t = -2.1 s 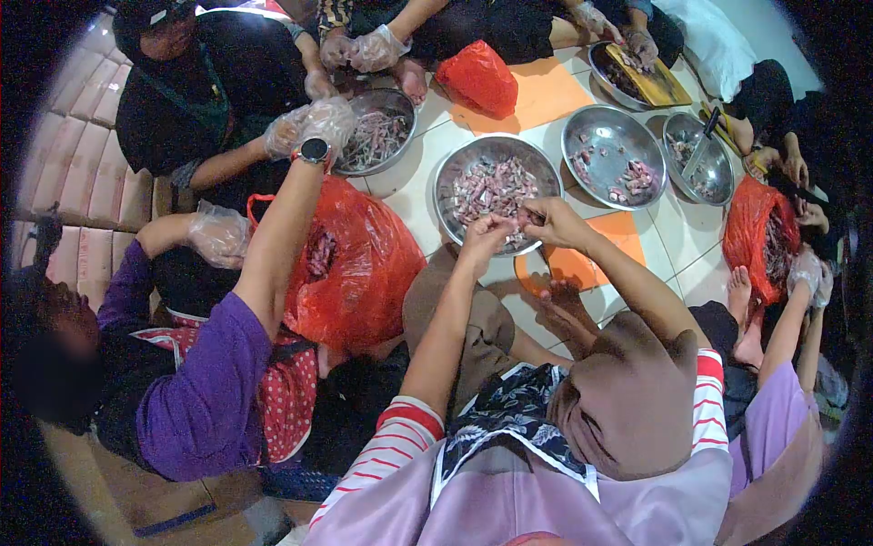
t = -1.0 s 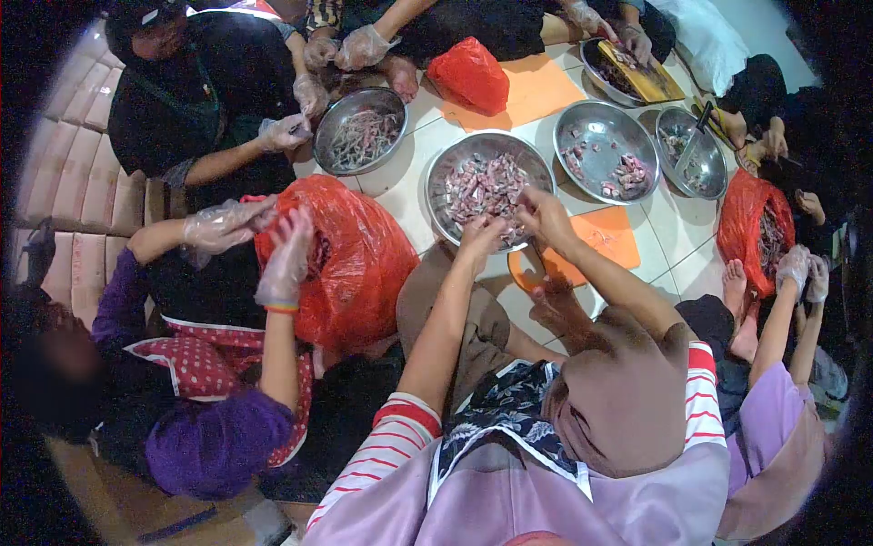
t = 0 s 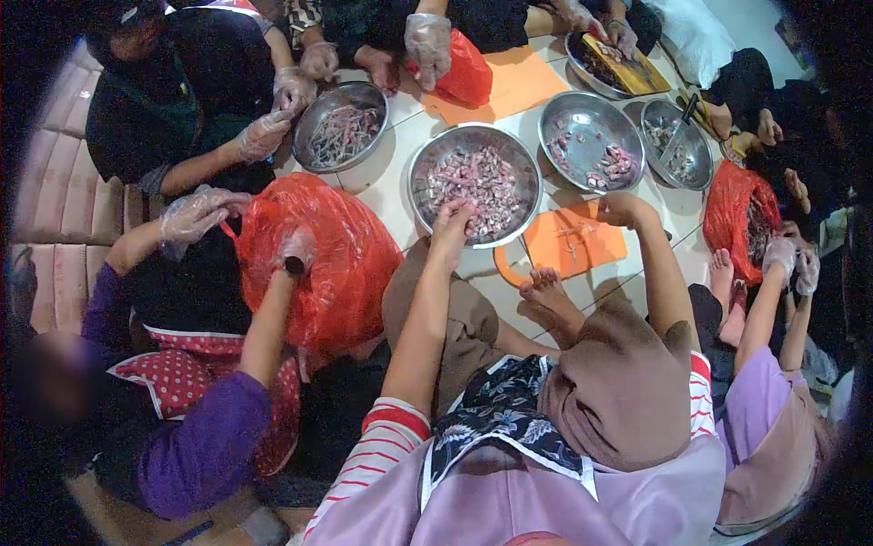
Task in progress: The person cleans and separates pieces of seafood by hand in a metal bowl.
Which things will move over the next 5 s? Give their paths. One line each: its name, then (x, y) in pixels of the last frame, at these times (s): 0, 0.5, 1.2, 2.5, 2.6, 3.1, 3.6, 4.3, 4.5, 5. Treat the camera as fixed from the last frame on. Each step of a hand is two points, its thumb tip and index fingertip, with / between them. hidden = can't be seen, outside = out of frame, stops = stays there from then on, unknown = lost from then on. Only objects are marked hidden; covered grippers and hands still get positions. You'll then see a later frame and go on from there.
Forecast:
small pinkish piece of squid: (464, 209) (482, 210) (479, 216) (482, 219) (482, 218) (493, 217) (478, 213) (494, 217) (478, 214) (487, 224)
left hand: (470, 206)/(468, 201) (478, 210)/(479, 205) (477, 209)/(480, 207) (481, 217)/(484, 213) (484, 218)/(485, 214) (490, 221)/(494, 216) (473, 211)/(478, 208) (492, 218)/(497, 215) (471, 211)/(476, 208) (488, 222)/(490, 217)
right hand: (603, 218)/(610, 219) (505, 207)/(497, 189) (498, 210)/(484, 192) (489, 210)/(483, 195) (489, 210)/(483, 195) (504, 188)/(507, 191) (492, 214)/(480, 198) (500, 196)/(496, 197) (499, 207)/(495, 191) (492, 212)/(495, 209)

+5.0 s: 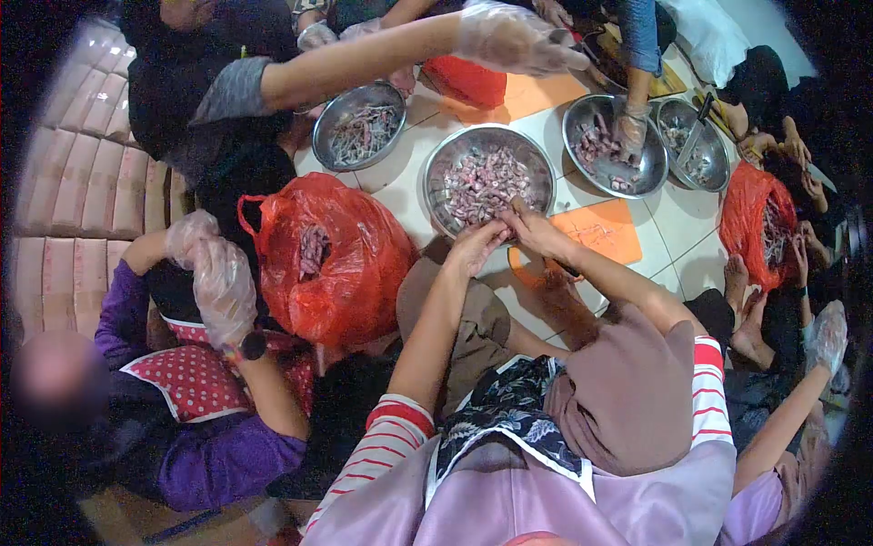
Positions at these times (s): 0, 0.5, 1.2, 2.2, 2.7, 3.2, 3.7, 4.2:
black-handled kitchen knife: (532, 229) (538, 213) (581, 200) (559, 207) (542, 213) (533, 220) (520, 210) (538, 214)
small pinkish piece of squid: (501, 225) (503, 213) (485, 205) hidden hidden hidden hidden hidden
left hand: (501, 223)/(503, 218) (505, 218)/(507, 212) (490, 210)/(488, 201) (497, 201)/(504, 191) (498, 197)/(496, 191) (498, 207)/(498, 202) (500, 211)/(505, 209) (487, 202)/(487, 198)
right hand: (505, 213)/(508, 210) (518, 196)/(528, 191) (576, 211)/(579, 202) (595, 157)/(604, 145) (527, 195)/(519, 176) (516, 207)/(509, 190) (514, 191)/(510, 201) (517, 196)/(516, 184)

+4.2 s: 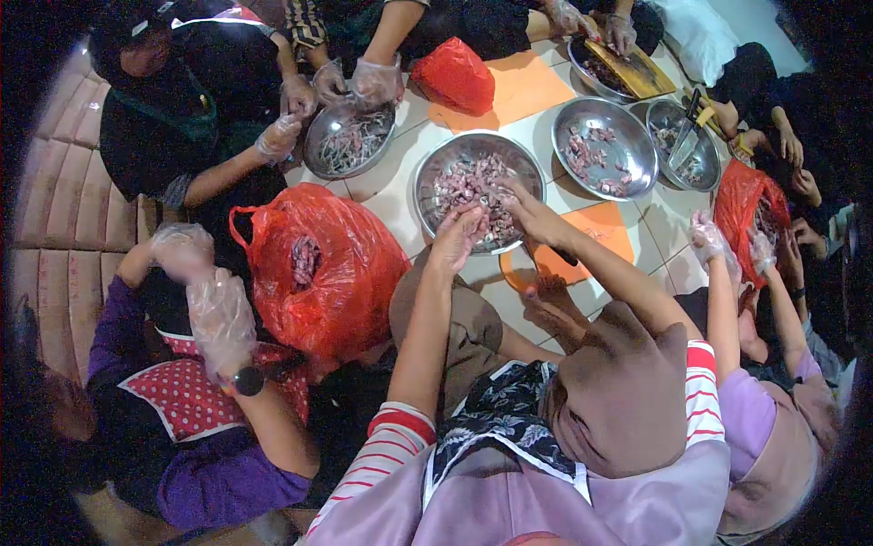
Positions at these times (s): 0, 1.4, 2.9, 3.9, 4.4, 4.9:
black-handled kitchen knife: (528, 220) (516, 233) (517, 235) (514, 233) (525, 222) (550, 231)
small pinkish piece of squid: (479, 212) (483, 221) (491, 228) (484, 224) (495, 222) hidden
left hand: (477, 210)/(476, 206) (479, 217)/(483, 216) (493, 227)/(494, 226) (482, 222)/(486, 221) (497, 220)/(500, 220) (497, 176)/(494, 173)
right hand: (506, 203)/(505, 191) (497, 221)/(488, 200) (496, 211)/(498, 222) (492, 221)/(491, 211) (512, 195)/(517, 197) (529, 197)/(528, 205)

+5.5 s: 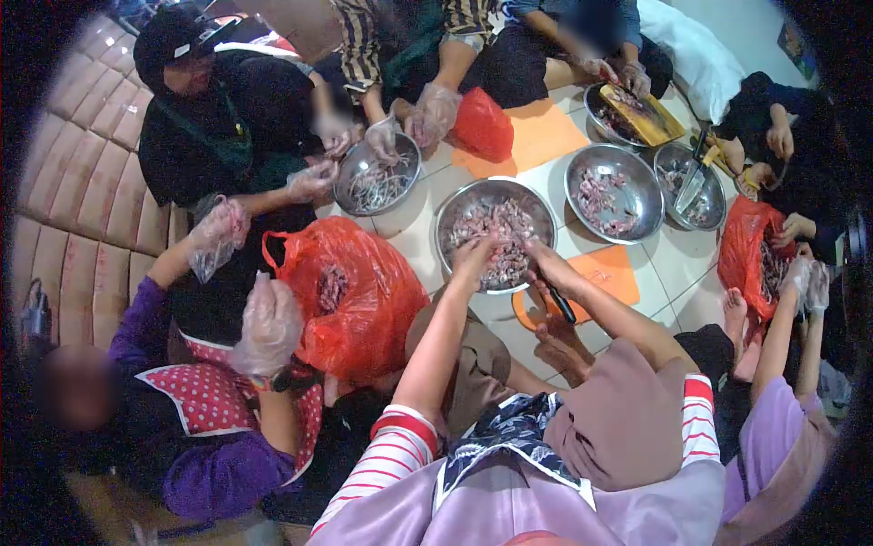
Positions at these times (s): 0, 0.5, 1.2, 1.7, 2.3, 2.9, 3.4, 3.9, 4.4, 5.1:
black-handled kitchen knife: (542, 276) (531, 270) (530, 273) (533, 274) (528, 267) (528, 274) (524, 269) (528, 270) (539, 266) (532, 274)
small pinkish piece of squid: (491, 243) (497, 257) (502, 259) (509, 266) (498, 257) (504, 265) (497, 259) (502, 265) (497, 258) (504, 266)
left hand: (495, 240)/(498, 244) (498, 253)/(505, 252) (503, 258)/(505, 256) (505, 259)/(511, 261) (491, 255)/(493, 251) (499, 262)/(504, 259) (492, 258)/(494, 252) (502, 264)/(504, 262) (493, 257)/(497, 251) (501, 263)/(503, 259)
right hand: (527, 246)/(520, 256) (520, 260)/(516, 244) (517, 259)/(511, 244) (512, 250)/(516, 253) (509, 256)/(503, 232) (510, 246)/(510, 249) (507, 257)/(499, 240) (505, 257)/(506, 246) (519, 238)/(522, 232) (505, 258)/(508, 247)

